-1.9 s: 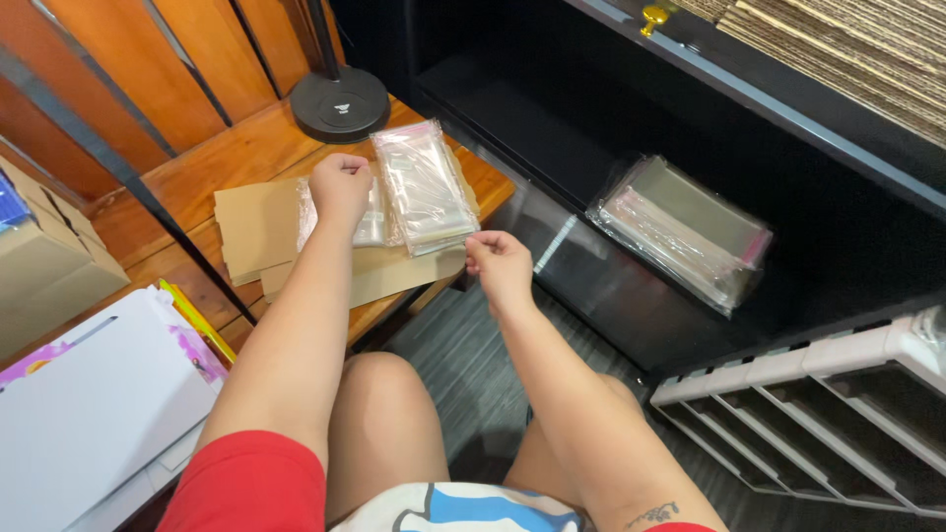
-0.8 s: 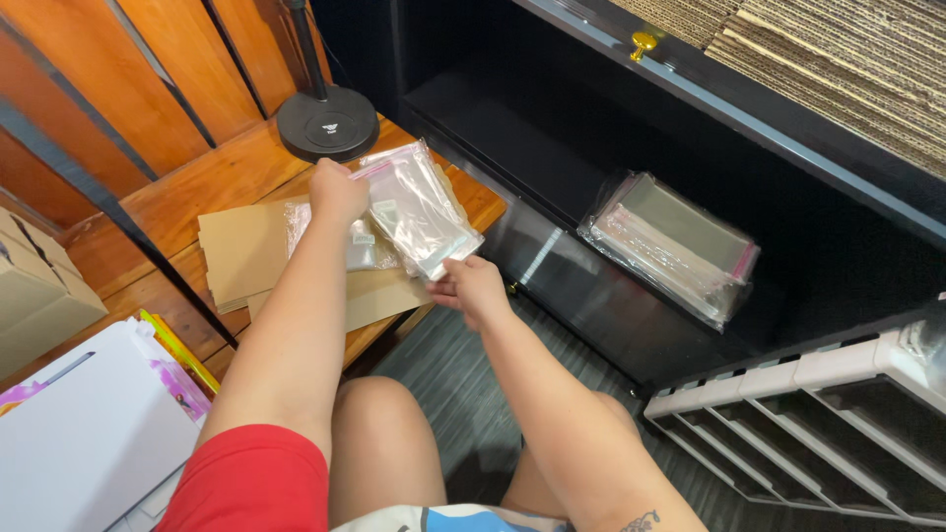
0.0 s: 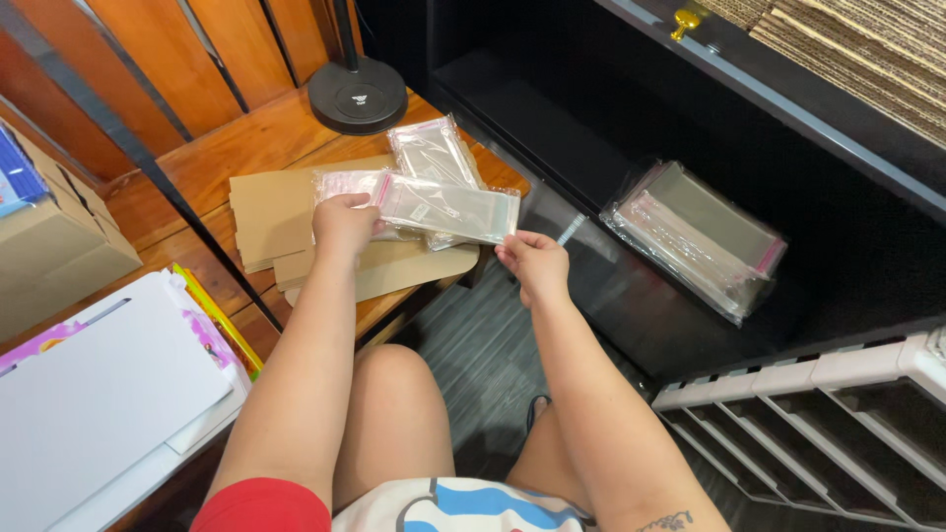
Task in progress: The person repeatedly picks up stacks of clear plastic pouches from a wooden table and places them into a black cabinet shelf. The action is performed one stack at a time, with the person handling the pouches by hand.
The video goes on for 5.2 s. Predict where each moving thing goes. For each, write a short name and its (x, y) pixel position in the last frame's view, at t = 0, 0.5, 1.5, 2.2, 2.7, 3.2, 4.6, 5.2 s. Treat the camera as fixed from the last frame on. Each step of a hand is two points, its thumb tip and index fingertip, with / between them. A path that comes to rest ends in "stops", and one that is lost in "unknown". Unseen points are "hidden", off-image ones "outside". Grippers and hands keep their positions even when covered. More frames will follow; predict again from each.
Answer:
clear plastic pouch pack with pink strip: (448, 208) (446, 211) (692, 198) (722, 216) (721, 215) stops
clear plastic pouch pack with pink strip: (432, 155) (432, 155) (432, 155) (432, 155) (432, 155) (432, 155) (432, 155) (447, 180)
left hand: (375, 215)/(364, 198) (373, 221)/(360, 204) (623, 186)/(613, 164) (661, 181)/(667, 172) (651, 187)/(656, 181) (653, 189)/(653, 180) (381, 158)/(377, 150) (417, 151)/(404, 129)
right hand: (508, 234)/(514, 235) (508, 239)/(515, 235) (758, 250)/(765, 247) (774, 263)/(785, 262) (763, 267)/(776, 268) (769, 264)/(779, 266) (455, 246)/(457, 244) (454, 228)/(456, 239)

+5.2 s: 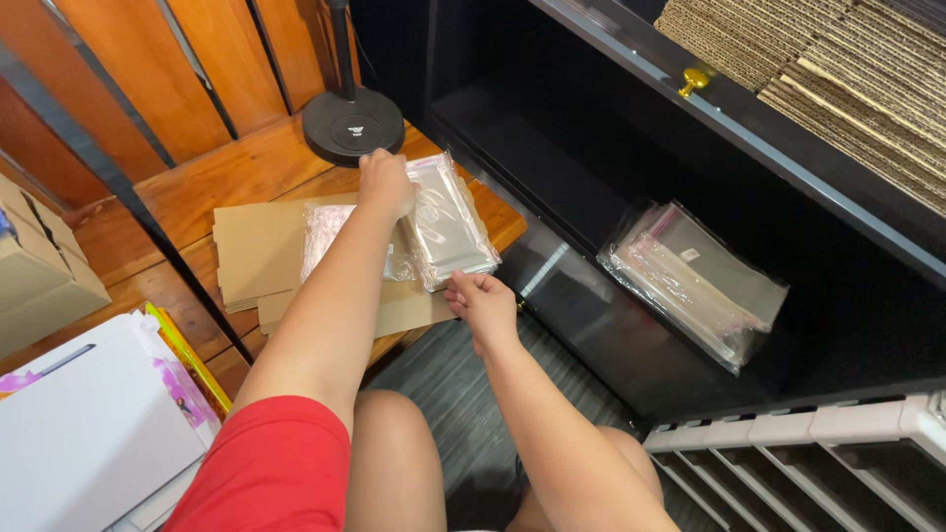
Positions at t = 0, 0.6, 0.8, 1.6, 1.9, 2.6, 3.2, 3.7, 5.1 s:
clear plastic pouch pack with pink strip: (446, 219) (446, 220) (445, 223) (439, 244) (437, 246) (481, 227) (685, 223) (737, 244) (726, 252)
left hand: (416, 187)/(403, 164) (416, 192)/(400, 169) (407, 194)/(393, 176) (366, 244)/(358, 227) (366, 254)/(355, 238) (412, 226)/(402, 208) (617, 204)/(609, 188) (666, 219)/(672, 205) (656, 230)/(663, 223)
right hand: (454, 270)/(456, 281) (460, 275)/(457, 282) (459, 281)/(460, 287) (504, 277)/(510, 272) (503, 271)/(507, 264) (547, 271)/(554, 258) (745, 285)/(754, 276) (785, 303)/(798, 299) (764, 310)/(767, 304)

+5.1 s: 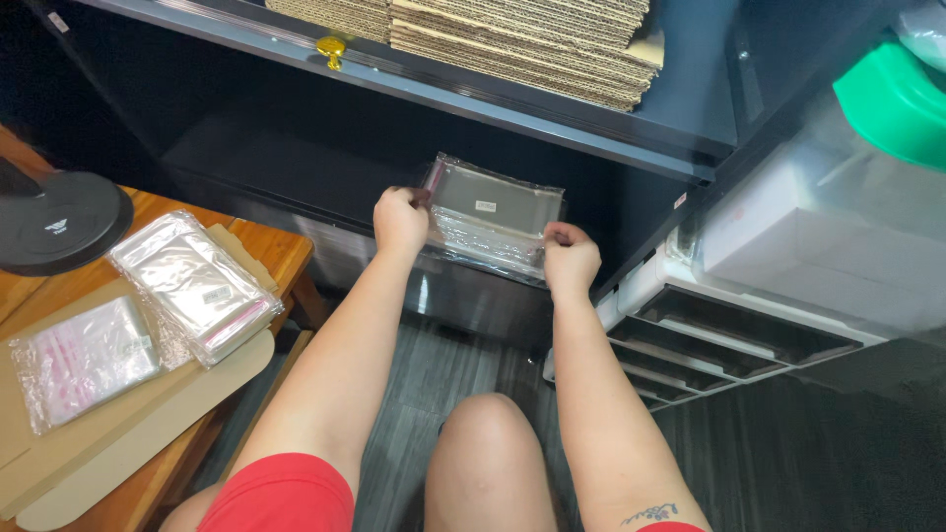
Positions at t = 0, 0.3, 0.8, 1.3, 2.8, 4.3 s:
clear plastic pouch pack with pink strip: (194, 282) (194, 282) (194, 282) (194, 282) (184, 313) (422, 218)
left hand: (422, 206)/(427, 196) (398, 214)/(395, 196) (136, 277)/(127, 268) (104, 288)/(86, 277) (83, 330)/(68, 329) (335, 227)/(326, 223)
right hand: (546, 237)/(546, 231) (554, 224)/(562, 217) (351, 262)/(352, 252) (227, 351)/(236, 347) (254, 341)/(263, 333) (490, 254)/(498, 239)

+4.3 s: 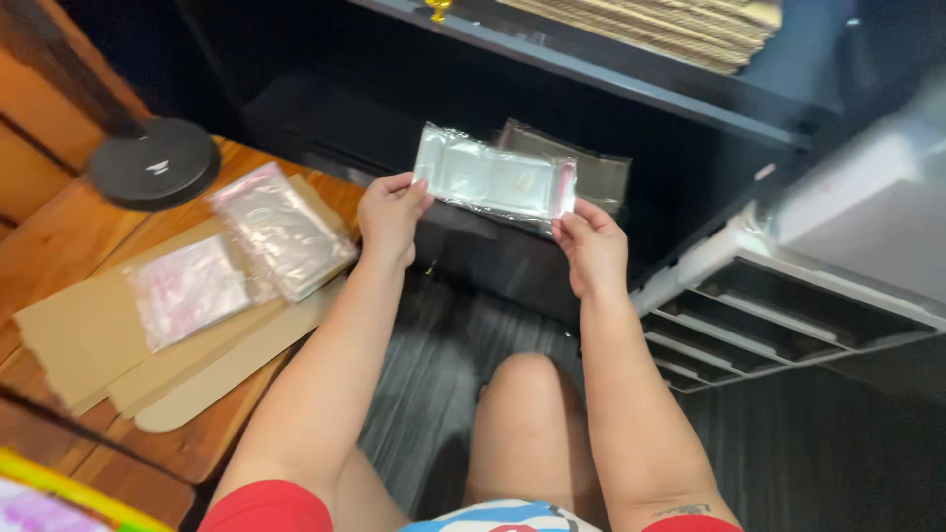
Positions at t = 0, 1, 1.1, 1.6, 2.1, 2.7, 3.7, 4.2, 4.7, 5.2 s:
clear plastic pouch pack with pink strip: (495, 179) (561, 167) stops
left hand: (421, 180)/(410, 177) (501, 164)/(491, 160) (500, 164)/(490, 160) (499, 165)/(491, 162) (499, 167)/(491, 161) (414, 194)/(407, 181) (194, 309)/(147, 294) (195, 314)/(159, 303) stops
right hand: (563, 215)/(571, 201) (615, 203)/(626, 198) (613, 204)/(624, 199) (612, 205)/(623, 199) (612, 208)/(623, 200) (573, 203)/(590, 190) (238, 291)/(241, 257) (246, 309)/(260, 273) (283, 306)/(281, 287) (301, 287)/(321, 293)

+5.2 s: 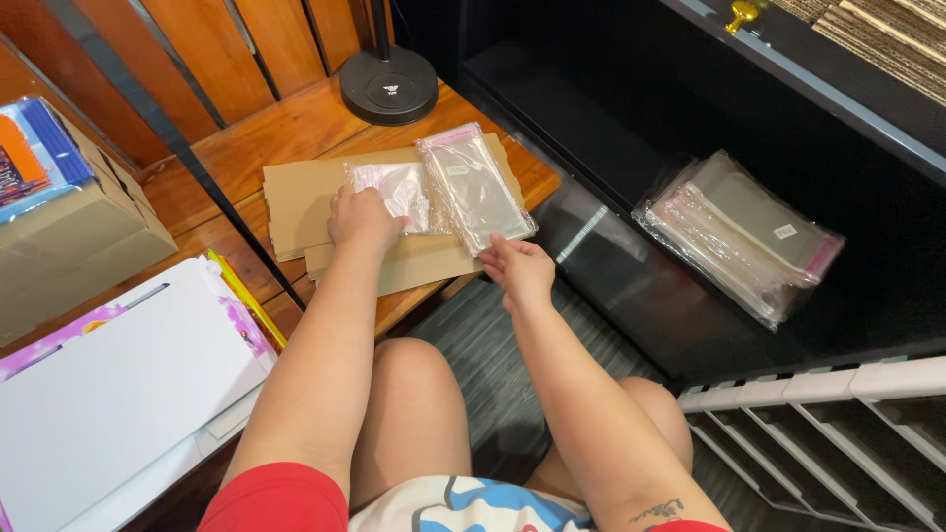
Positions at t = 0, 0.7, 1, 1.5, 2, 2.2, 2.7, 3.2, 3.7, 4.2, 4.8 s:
clear plastic pouch pack with pink strip: (475, 188) (472, 182) (472, 182) (473, 184) (467, 182) (469, 182) (551, 179) (767, 207) (771, 213) stops
left hand: (404, 221)/(378, 202) (405, 213)/(376, 197) (415, 147)/(411, 130) (426, 147)/(418, 133) (414, 144)/(411, 134) (418, 142)/(417, 130) (487, 151)/(478, 140) (700, 186)/(692, 168) (711, 186)/(707, 169) (701, 190)/(696, 178) (619, 195)/(616, 170)
right hand: (494, 234)/(504, 245) (485, 235)/(497, 241) (484, 233)/(493, 239) (482, 235)/(493, 240) (484, 235)/(497, 238) (490, 235)/(504, 237) (601, 241)/(611, 231) (831, 272)/(842, 262) (828, 273)/(840, 270) (808, 273)/(831, 269) (831, 254)/(859, 253)

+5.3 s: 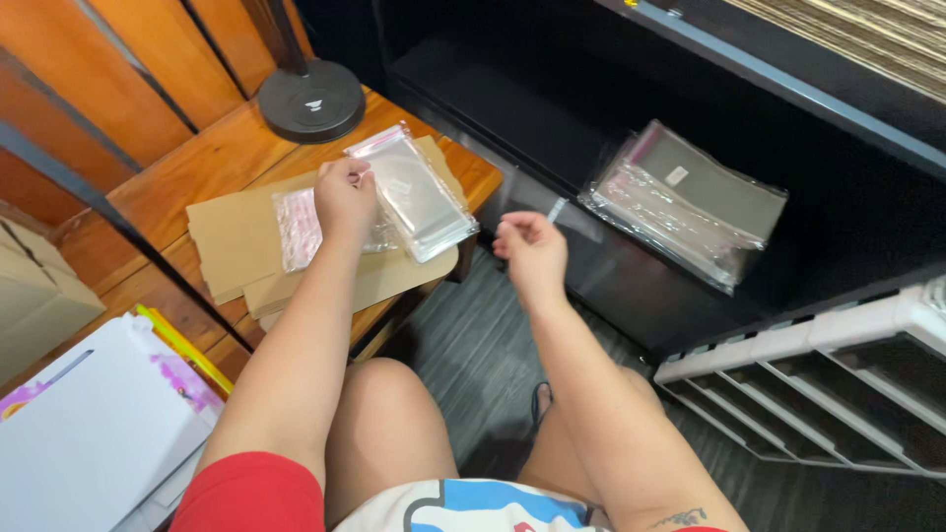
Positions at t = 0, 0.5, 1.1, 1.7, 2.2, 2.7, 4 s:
clear plastic pouch pack with pink strip: (412, 191) (407, 194) (407, 195) (404, 192) (419, 193) (539, 178) (662, 184)
left hand: (370, 177)/(366, 169) (374, 179)/(343, 150) (375, 186)/(349, 153) (359, 162)/(344, 148) (351, 161)/(351, 154) (466, 164)/(466, 158) (598, 167)/(599, 160)
right hand: (504, 225)/(506, 216) (429, 247)/(435, 253) (416, 250)/(427, 257) (419, 248)/(429, 253) (458, 248)/(467, 250) (608, 239)/(622, 230) (733, 243)/(738, 233)

